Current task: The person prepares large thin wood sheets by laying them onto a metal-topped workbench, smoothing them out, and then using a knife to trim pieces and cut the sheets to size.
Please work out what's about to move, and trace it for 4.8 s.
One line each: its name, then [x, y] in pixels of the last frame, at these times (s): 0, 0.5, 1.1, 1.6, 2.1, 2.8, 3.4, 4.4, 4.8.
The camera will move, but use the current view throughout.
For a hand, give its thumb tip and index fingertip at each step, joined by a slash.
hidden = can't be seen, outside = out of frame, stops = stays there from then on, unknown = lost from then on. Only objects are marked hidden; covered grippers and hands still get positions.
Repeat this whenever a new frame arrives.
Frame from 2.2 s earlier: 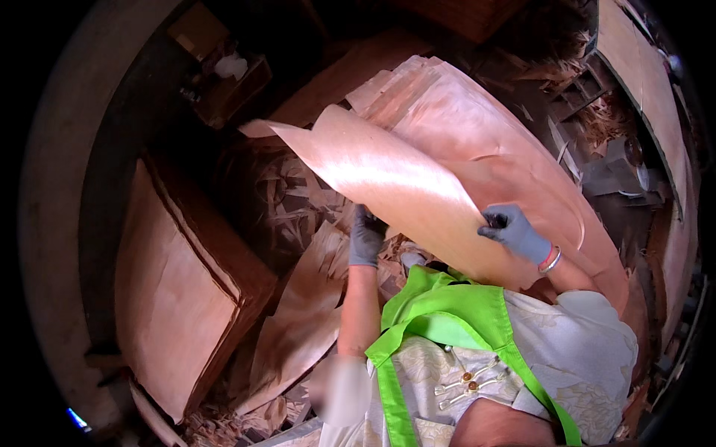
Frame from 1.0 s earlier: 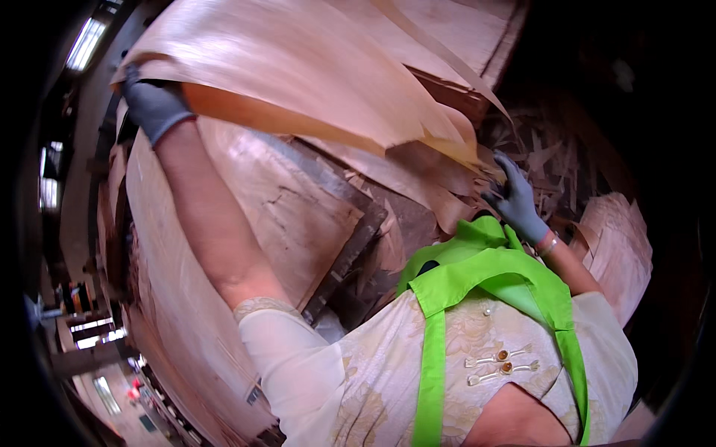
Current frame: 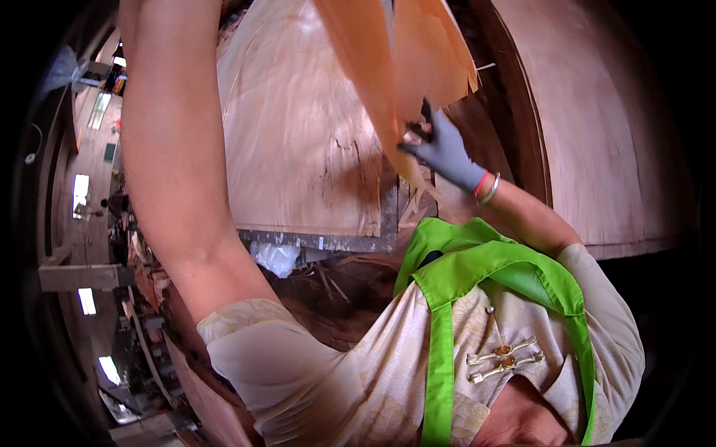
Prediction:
thin wood veneer sheet: [375, 61] [397, 45] [366, 35] [329, 41] [321, 42] [343, 28] stops
small black knife: [417, 132] hidden hidden hidden hidden hidden [163, 104] [310, 22] [408, 79]
white tape strip: hidden hidden hidden hidden hidden [127, 82] [139, 92] [297, 22] [339, 80]
left hand: outside outside [262, 61]/[252, 58] [366, 146]/[339, 148] [328, 159]/[305, 170] [269, 134]/[251, 147] [175, 121]/[172, 125] [285, 16]/[283, 21] [398, 115]/[384, 115]
right hand: [404, 145]/[423, 102] [475, 24]/[479, 7] [371, 17]/[355, 12] [344, 13]/[343, 15] [283, 22]/[280, 28] [134, 81]/[136, 77] [167, 98]/[165, 96] [308, 25]/[295, 20] [407, 80]/[410, 81]

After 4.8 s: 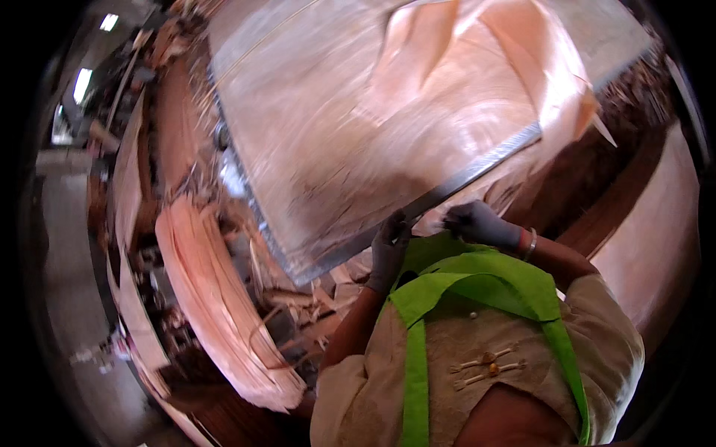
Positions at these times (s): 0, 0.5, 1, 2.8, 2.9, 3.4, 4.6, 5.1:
small black knife: [452, 225] [399, 222] [386, 202] [365, 242] [363, 251] [361, 233] [337, 180] [321, 157]
white tape strip: [396, 161] [376, 222] hidden [351, 247] [346, 258] [344, 236] hidden [311, 170]
left hand: [407, 232]/[401, 214] [340, 246]/[326, 227] [366, 228]/[364, 205] [344, 286]/[353, 280] [316, 276]/[321, 266] [312, 253]/[307, 235] [322, 203]/[327, 185] [297, 192]/[292, 173]
right hand: [449, 226]/[451, 227] [387, 231]/[390, 235] [375, 215]/[377, 208] [351, 251]/[356, 254] [354, 261]/[358, 263] [351, 242]/[360, 243] [331, 190]/[336, 196] [316, 173]/[324, 177]

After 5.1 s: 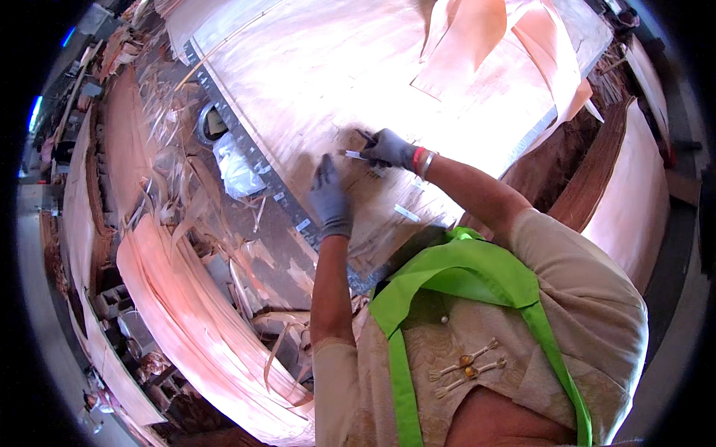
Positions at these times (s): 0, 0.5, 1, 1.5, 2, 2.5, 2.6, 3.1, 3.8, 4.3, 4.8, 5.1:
thin wood veneer sheet: [509, 31] [509, 31] [509, 31] [509, 31] [506, 44] [549, 56] [555, 60] [566, 62] [551, 32] [514, 32] [537, 35] [537, 24]
small black knife: [366, 137] [365, 137] [349, 121] [522, 177] [537, 123] [633, 138] [646, 140] [668, 99] [628, 35] outside [591, 54] [588, 55]
left hand: [337, 182]/[330, 159] [347, 174]/[336, 154] [346, 159]/[335, 132] [341, 157]/[339, 135] [435, 122]/[433, 100] [528, 68]/[521, 43] [526, 59]/[522, 34] [578, 54]/[575, 32] outside outside [579, 62]/[576, 50] [574, 58]/[573, 55]
right hand: [361, 157]/[368, 162] [356, 154]/[362, 156] [352, 132]/[358, 128] [520, 175]/[513, 175] [557, 122]/[550, 122] [634, 127]/[633, 130] [643, 128]/[641, 129] [668, 90]/[667, 93] unknown

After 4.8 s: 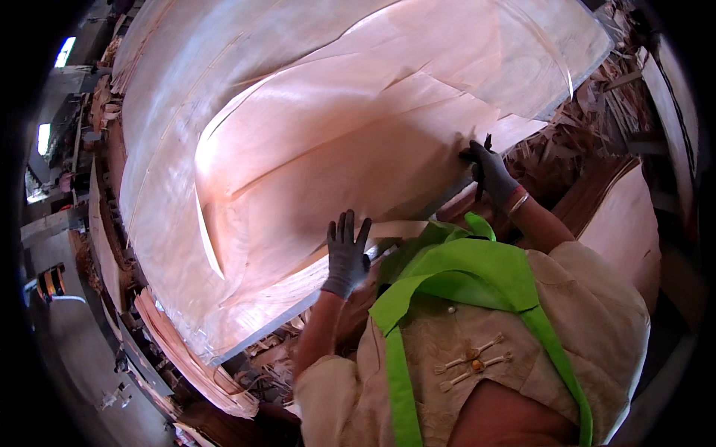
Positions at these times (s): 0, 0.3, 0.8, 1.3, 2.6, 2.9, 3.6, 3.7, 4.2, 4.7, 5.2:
thin wood veneer sheet: [347, 156] [354, 124] [353, 119] [315, 139] [397, 101] [364, 129] [392, 99] [384, 106] [377, 113] [387, 105] [404, 101]
small black knife: [484, 162] [474, 167] [474, 140] [471, 92] [522, 115] [518, 117] [526, 103] [522, 103] [504, 126] [489, 133] [475, 3]
left hand: [362, 249]/[367, 221] [358, 238]/[360, 230] [315, 303]/[314, 296] [296, 277]/[296, 270] [319, 246]/[312, 244] [319, 278]/[307, 278] [360, 237]/[334, 230] [361, 235]/[334, 231] [351, 257]/[330, 260] [354, 246]/[327, 245] [300, 109]/[277, 84]
right hand: [468, 147]/[460, 158] [461, 159]/[462, 173] [460, 122]/[458, 129] [449, 68]/[452, 76] [512, 112]/[514, 117] [518, 112]/[517, 115] [521, 100]/[520, 102] [517, 105]/[515, 108] [508, 135]/[502, 122] [491, 139]/[487, 128] [481, 6]/outside

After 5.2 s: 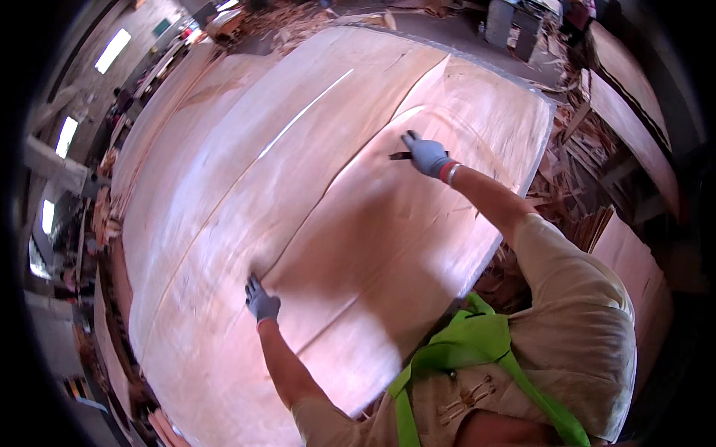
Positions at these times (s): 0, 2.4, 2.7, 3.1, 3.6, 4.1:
thin wood veneer sheet: [375, 251] [410, 261] [390, 266] [353, 262] [408, 241] [421, 229]
small black knife: [409, 155] [535, 137] [498, 102] [538, 97] [519, 140] [520, 171]
left hand: [276, 295]/[252, 274] [303, 429]/[303, 408] [185, 375]/[178, 372] [218, 429]/[209, 420] [310, 380]/[306, 383] [325, 365]/[313, 371]
right hand: [415, 157]/[407, 135] [540, 135]/[535, 131] [501, 102]/[498, 97] [538, 101]/[534, 90] [522, 134]/[525, 134] [523, 165]/[524, 162]

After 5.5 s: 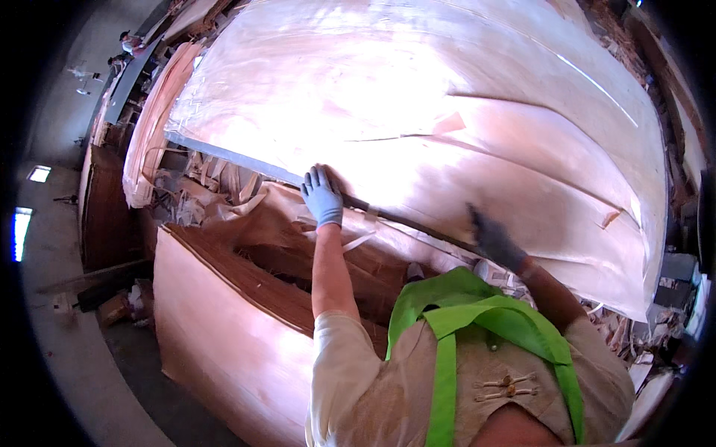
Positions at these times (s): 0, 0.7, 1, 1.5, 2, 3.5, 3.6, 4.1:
small black knife: [475, 220] [322, 155] [345, 188] [351, 162] [346, 159] [580, 221] [586, 226] [587, 228]
left hand: [331, 178]/[319, 164] [324, 161]/[312, 145] [318, 163]/[313, 148] [336, 163]/[309, 145] [333, 170]/[318, 149] [556, 202]/[563, 178] [556, 202]/[563, 178] [585, 238]/[595, 217]
right hand: [477, 227]/[471, 205] [331, 167]/[335, 161] [360, 200]/[359, 188] [361, 171]/[365, 165] [363, 164]/[366, 160] [581, 231]/[580, 230] [583, 231]/[582, 231] [594, 241]/[593, 238]

